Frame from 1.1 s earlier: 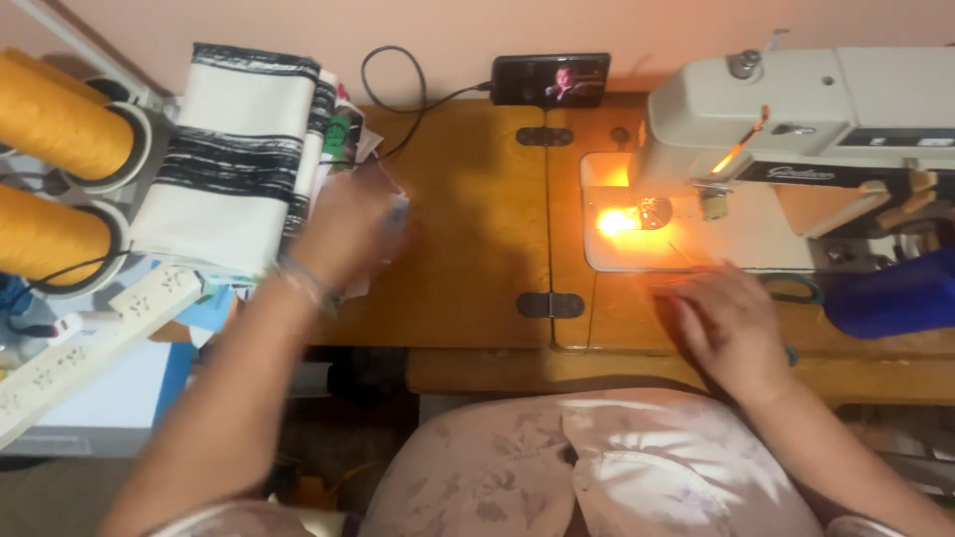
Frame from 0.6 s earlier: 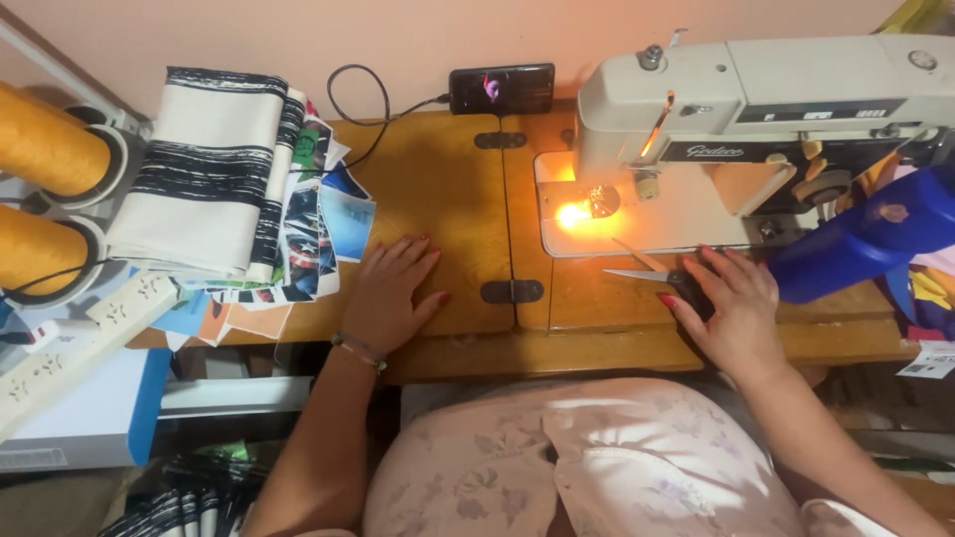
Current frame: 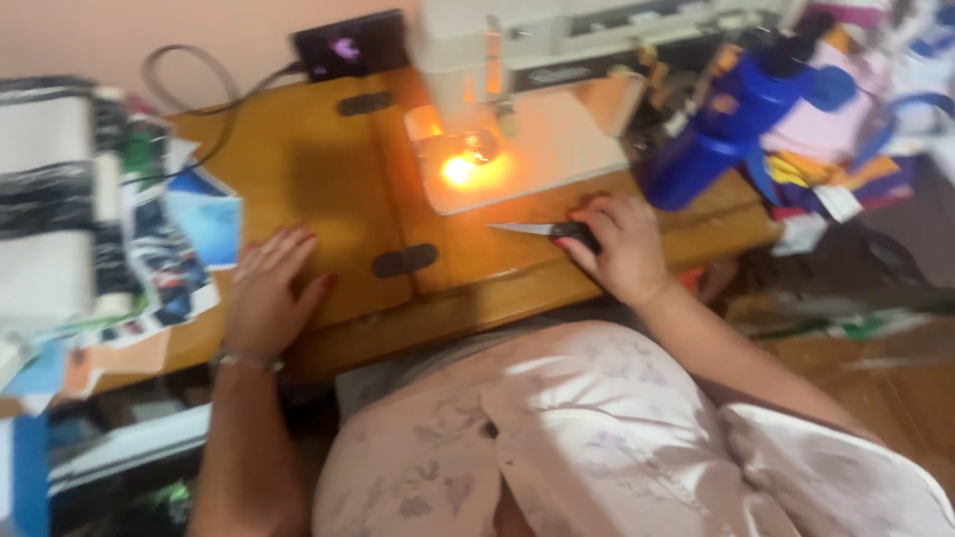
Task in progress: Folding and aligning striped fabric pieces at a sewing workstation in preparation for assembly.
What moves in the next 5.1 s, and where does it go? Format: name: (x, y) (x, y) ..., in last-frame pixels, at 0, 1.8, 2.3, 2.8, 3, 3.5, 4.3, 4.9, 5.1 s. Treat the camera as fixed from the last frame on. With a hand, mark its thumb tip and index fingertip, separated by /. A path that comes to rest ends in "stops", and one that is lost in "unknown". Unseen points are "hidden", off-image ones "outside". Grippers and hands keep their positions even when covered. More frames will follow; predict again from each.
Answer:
dark-handled scissors: (564, 231) hidden (809, 130) (809, 130) (809, 130) hidden hidden hidden hidden
blue fabric ribbon: hidden hidden hidden (876, 318) (572, 286) (432, 325) (422, 318) (439, 338) (436, 346)
left hand: (328, 281)/(318, 238) (310, 288)/(297, 254) (305, 275)/(297, 241) (309, 270)/(300, 242) (373, 302)/(369, 226) (435, 333)/(438, 322) (414, 346)/(400, 309) (441, 352)/(419, 312) (445, 364)/(423, 321)

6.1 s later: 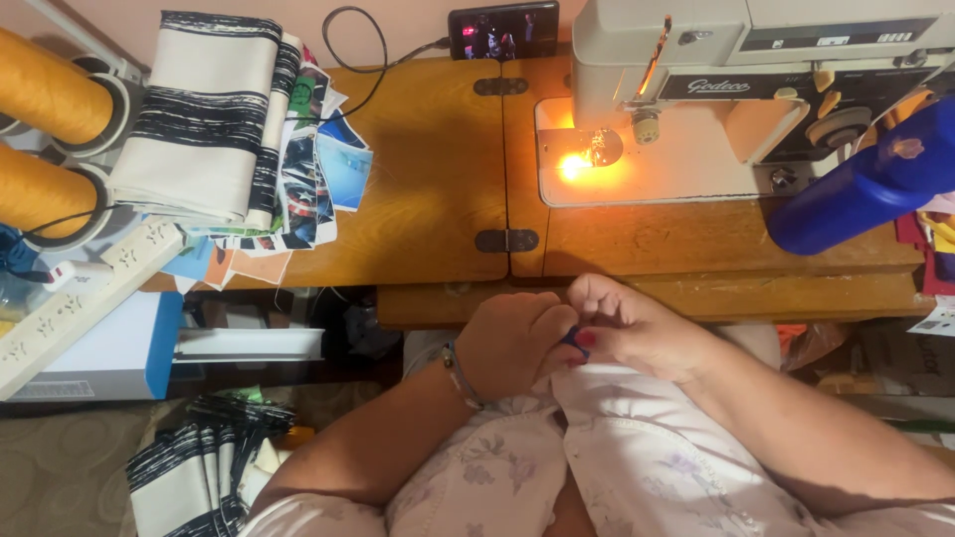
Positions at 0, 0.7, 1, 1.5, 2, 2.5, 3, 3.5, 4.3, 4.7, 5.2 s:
right hand: (581, 335)/(572, 312) (582, 340)/(563, 325) (591, 340)/(563, 311) (584, 338)/(557, 321) (583, 349)/(563, 316) (583, 354)/(559, 311) (582, 345)/(560, 320) (587, 344)/(569, 315) (589, 346)/(567, 320) (591, 359)/(568, 320) (592, 346)/(569, 314)

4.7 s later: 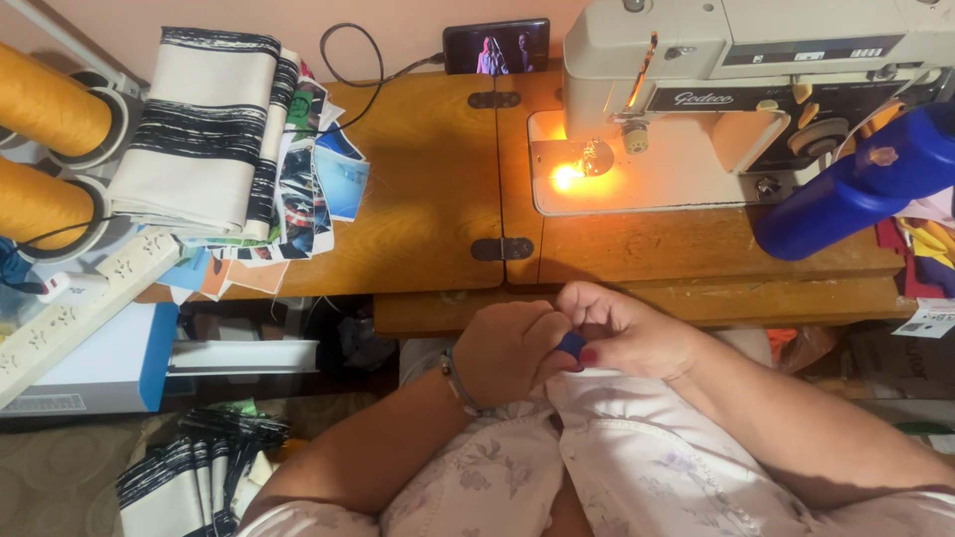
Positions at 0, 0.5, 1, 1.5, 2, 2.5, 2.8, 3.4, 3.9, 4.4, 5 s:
blue fabric ribbon: (570, 345) (570, 346) (571, 348) (572, 350) (571, 351) (574, 351) (570, 346) (575, 302) (581, 303) (582, 315) (575, 311)
left hand: (578, 362)/(566, 325) (578, 362)/(566, 322) (576, 362)/(563, 326) (578, 362)/(564, 327) (575, 365)/(564, 325) (573, 365)/(571, 322) (570, 363)/(565, 319) (578, 336)/(563, 262) (566, 305)/(579, 275) (571, 324)/(574, 299) (570, 331)/(564, 297)
right hand: (586, 360)/(563, 323) (586, 347)/(564, 317) (587, 349)/(564, 325) (596, 357)/(567, 320) (590, 358)/(557, 330) (598, 354)/(561, 317) (594, 358)/(559, 317) (584, 312)/(580, 275) (603, 281)/(584, 267) (601, 290)/(583, 286) (590, 281)/(568, 294)

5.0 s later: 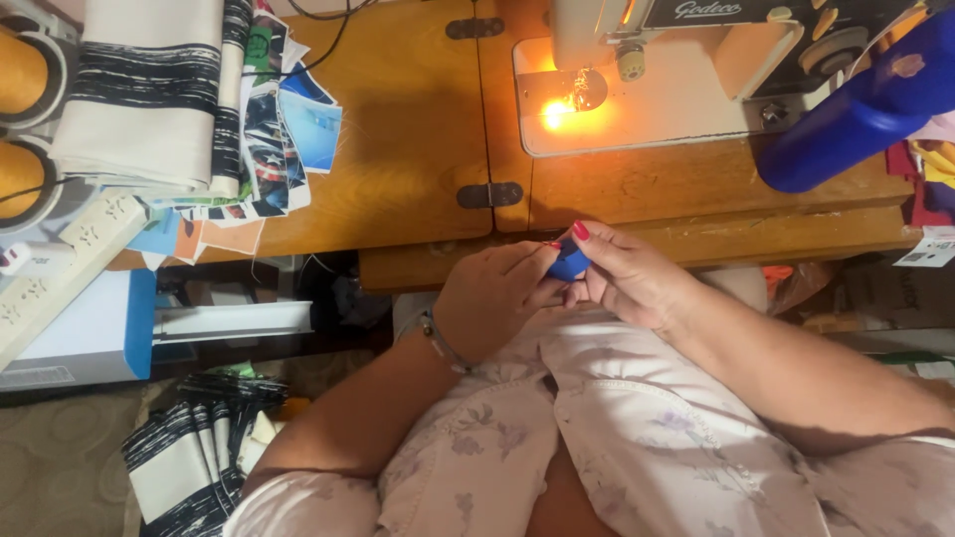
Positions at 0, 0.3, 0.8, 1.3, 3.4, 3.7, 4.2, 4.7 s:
blue fabric ribbon: (569, 261) (558, 239) (562, 234) (581, 243) (577, 255) (575, 247) (562, 250) (564, 256)
left hand: (562, 282)/(556, 246) (551, 260)/(544, 227) (554, 254)/(549, 224) (586, 253)/(586, 241) (566, 266)/(573, 252) (564, 266)/(571, 255) (555, 261)/(564, 256) (554, 266)/(564, 261)
right hand: (584, 230)/(561, 244) (558, 256)/(579, 220) (561, 251)/(580, 246) (591, 247)/(606, 242) unknown

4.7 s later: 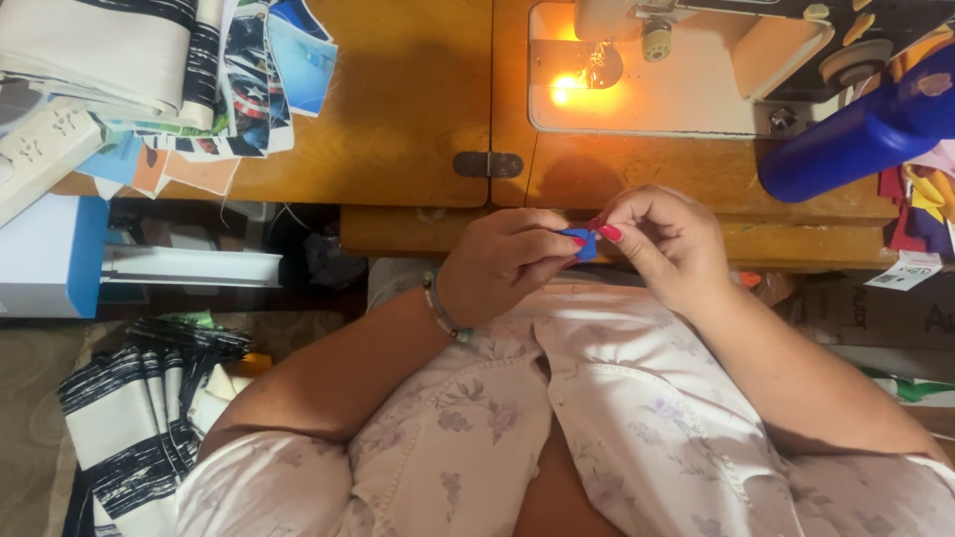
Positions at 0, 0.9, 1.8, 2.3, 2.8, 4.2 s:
blue fabric ribbon: (580, 245) (539, 281) (519, 247) (519, 248) (523, 249) (579, 266)
left hand: (568, 254)/(579, 250) (530, 279)/(530, 265) (520, 269)/(511, 226) (522, 269)/(509, 231) (521, 269)/(511, 233) (559, 281)/(589, 236)
right hand: (603, 229)/(609, 231) (559, 255)/(560, 256) (534, 244)/(535, 253) (538, 243)/(538, 255) (540, 243)/(538, 257) (597, 275)/(589, 267)

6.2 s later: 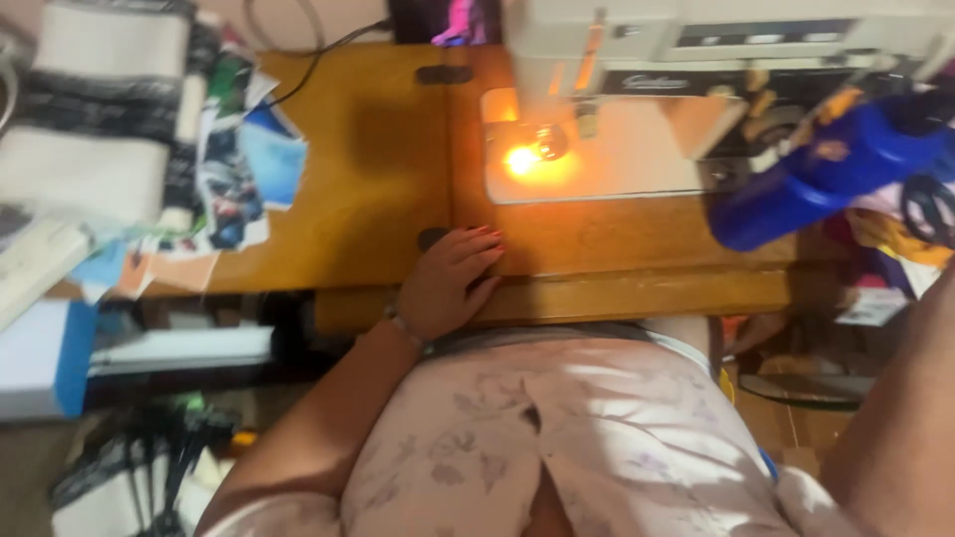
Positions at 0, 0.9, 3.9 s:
left hand: (497, 278)/(502, 250) (487, 289)/(496, 275) (151, 462)/(122, 472)
right hand: (941, 263)/(914, 241) (586, 254)/(585, 232) unknown

